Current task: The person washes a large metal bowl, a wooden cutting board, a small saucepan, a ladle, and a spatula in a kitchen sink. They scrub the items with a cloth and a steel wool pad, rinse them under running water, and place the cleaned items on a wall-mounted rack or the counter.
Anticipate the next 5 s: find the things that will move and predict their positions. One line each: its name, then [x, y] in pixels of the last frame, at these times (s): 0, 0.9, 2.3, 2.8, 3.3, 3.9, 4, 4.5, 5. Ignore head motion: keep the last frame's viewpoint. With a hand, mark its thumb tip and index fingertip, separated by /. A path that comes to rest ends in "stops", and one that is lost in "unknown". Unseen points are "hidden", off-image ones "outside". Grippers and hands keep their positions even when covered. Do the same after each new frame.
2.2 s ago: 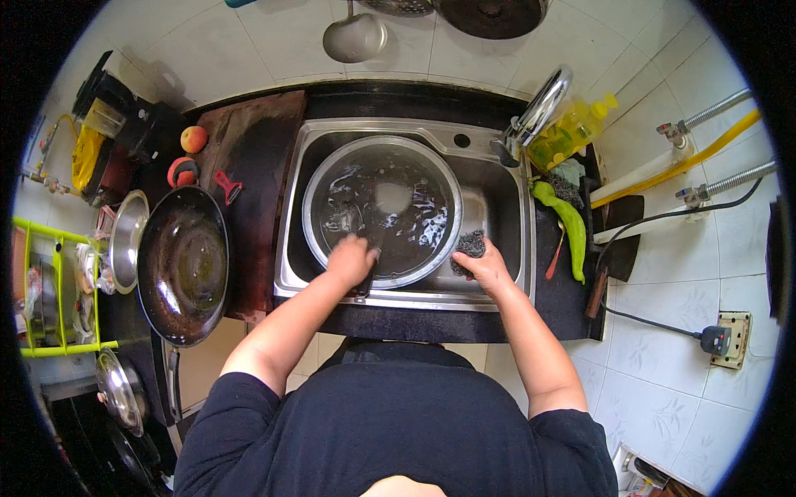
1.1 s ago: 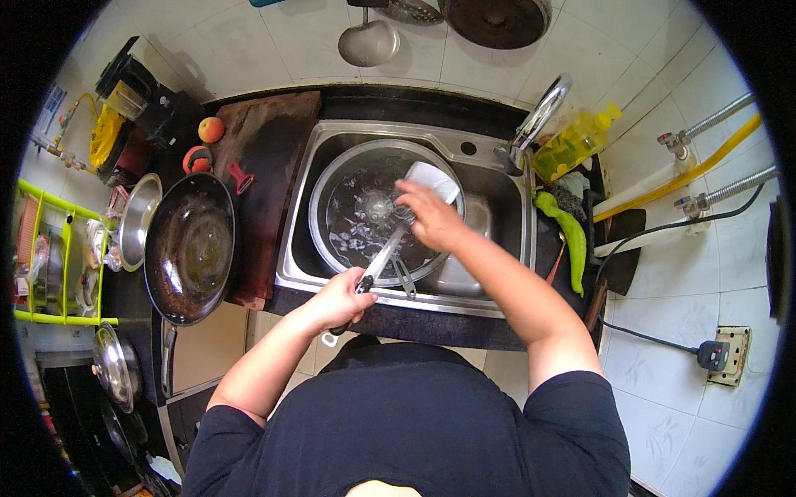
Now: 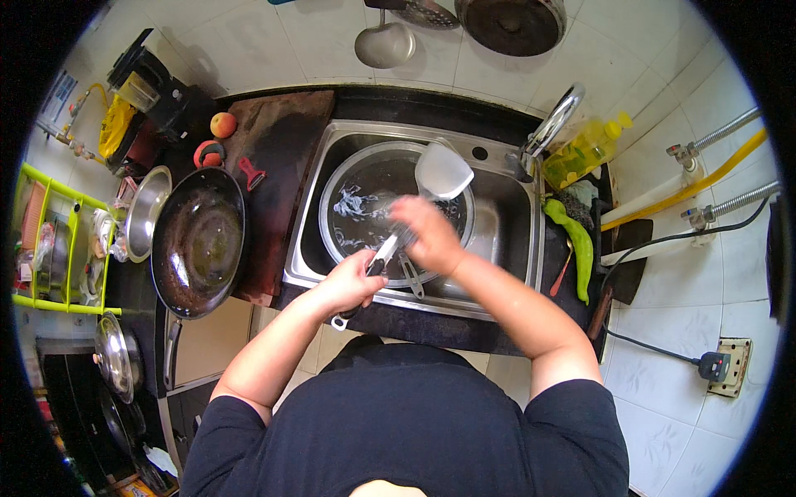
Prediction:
metal spatula with black handle: [398, 236] [397, 242] [392, 244] [392, 242] [400, 237] [394, 247] [396, 245] [369, 239] [364, 253]
steel wool pad: [404, 232] [442, 180] [407, 217] [408, 207] [456, 168] [411, 199] [415, 197] [418, 185] [374, 193]
left hand: [385, 281]/[386, 268] [379, 297]/[378, 282] [362, 286]/[356, 270] [369, 284]/[362, 264] [373, 279]/[370, 260] [403, 250]/[406, 248] [405, 247]/[408, 246] [393, 230]/[382, 233] [394, 237]/[386, 240]
right hand: [413, 237]/[396, 215] [443, 191]/[433, 166] [419, 228]/[396, 206] [418, 224]/[398, 199] [446, 173]/[455, 166] [401, 196]/[402, 178] [408, 192]/[410, 175] [410, 187]/[412, 161] [372, 198]/[367, 178]

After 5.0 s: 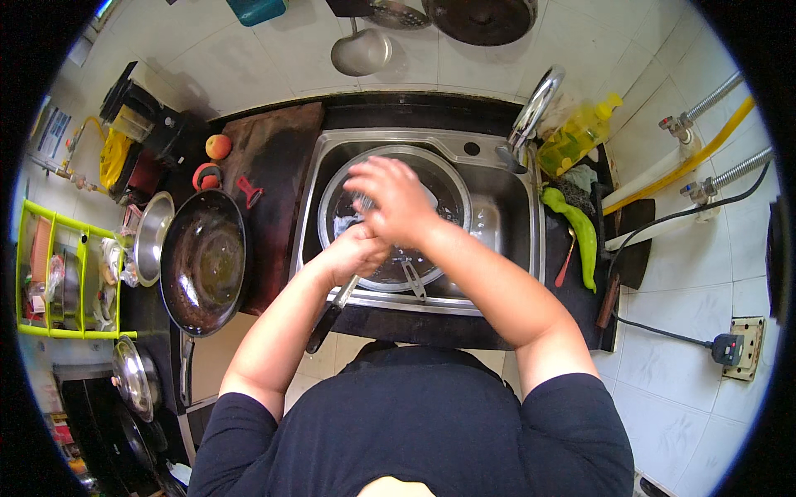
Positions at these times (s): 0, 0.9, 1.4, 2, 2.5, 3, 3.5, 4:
metal spatula with black handle: [361, 261] [363, 233] [389, 235] [399, 247] [487, 199] [499, 184] [490, 215] [493, 228]
steel wool pad: [366, 201] [424, 197] [468, 204] hidden hidden hidden hidden hidden
left hand: [389, 243]/[381, 247] [372, 232]/[378, 214] [367, 274]/[367, 263] [392, 269]/[398, 267] [487, 192]/[481, 196] [515, 196]/[515, 178] [441, 200]/[436, 189] [430, 187]/[428, 200]
right hand: [364, 206]/[357, 187] [404, 201]/[407, 192] [451, 199]/[452, 190] [488, 175]/[498, 155] [460, 207]/[457, 191] [447, 184]/[432, 182] [526, 200]/[507, 196] [513, 211]/[504, 218]

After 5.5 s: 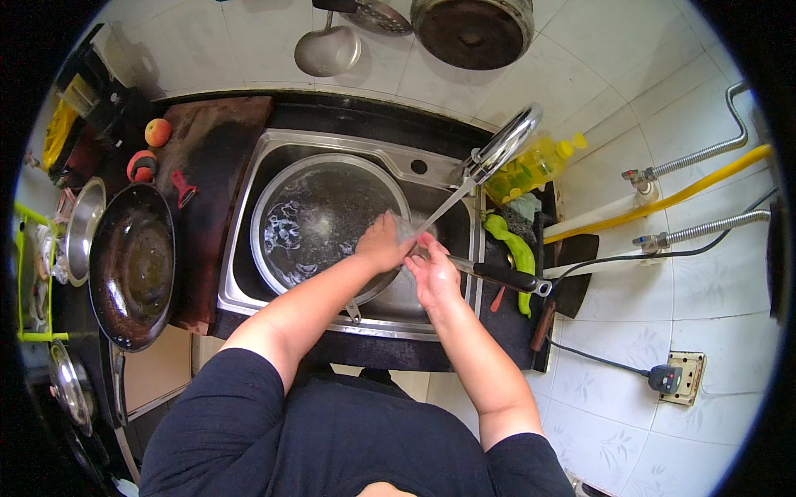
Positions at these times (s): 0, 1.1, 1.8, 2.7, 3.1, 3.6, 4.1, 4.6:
metal spatula with black handle: [454, 261] [387, 216] outside [304, 16] stops
steel ladle with slotted handle: [351, 306] [351, 306] [351, 306] [321, 250] [365, 245] [396, 269] [378, 222] [405, 242]
left hand: [407, 238]/[384, 214] [346, 233]/[353, 250] [319, 260]/[313, 251] [310, 258]/[314, 260] [329, 232]/[334, 236] [390, 226]/[399, 226] [342, 191]/[359, 189] [351, 236]/[355, 229]
right hand: [428, 233]/[414, 226] [365, 222]/[370, 222] outside [315, 264]/[324, 253] [366, 247]/[372, 254] [392, 259]/[384, 263] [387, 241]/[401, 243] [453, 243]/[455, 227]

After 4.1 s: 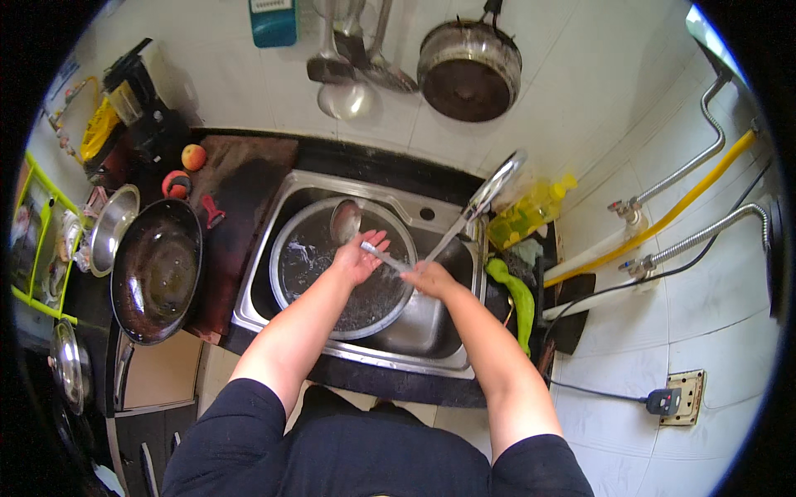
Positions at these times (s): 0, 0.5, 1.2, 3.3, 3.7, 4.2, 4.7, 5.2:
steel ladle with slotted handle: [388, 258] [414, 278] [379, 232] hidden hidden hidden hidden hidden
large metal bowl: [343, 266] [343, 266] [343, 266] [359, 274] stops
left hand: [360, 233]/[376, 233] [366, 276]/[370, 271] [372, 275]/[391, 295] [297, 300]/[277, 280] [295, 304]/[278, 282] [295, 307]/[276, 282] [300, 303]/[279, 280] [293, 271]/[281, 255]
right hand: [396, 278]/[409, 282] [454, 281]/[457, 268] [371, 240]/[367, 248] [370, 291]/[376, 267] [312, 318]/[326, 317] [323, 266]/[328, 244] [366, 274]/[367, 262] [414, 284]/[437, 277]

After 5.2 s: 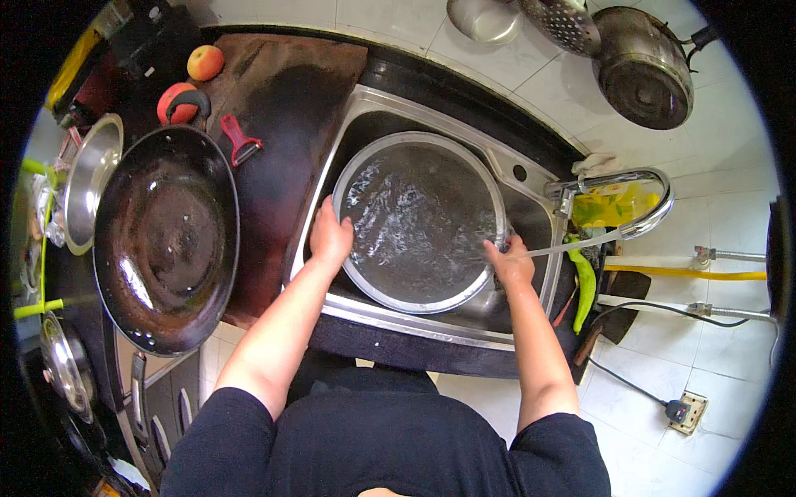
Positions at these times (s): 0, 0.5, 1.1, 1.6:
steel wool pad: hidden hidden [527, 292] [548, 257]
large metal bowl: [420, 221] [427, 227] [437, 240] [444, 223]
left hand: [346, 219]/[328, 196] [348, 221]/[337, 213] [351, 232]/[343, 220] [364, 236]/[353, 229]
right hand: [488, 249]/[509, 242] [499, 248]/[499, 241] [523, 248]/[521, 247] [537, 204]/[539, 208]

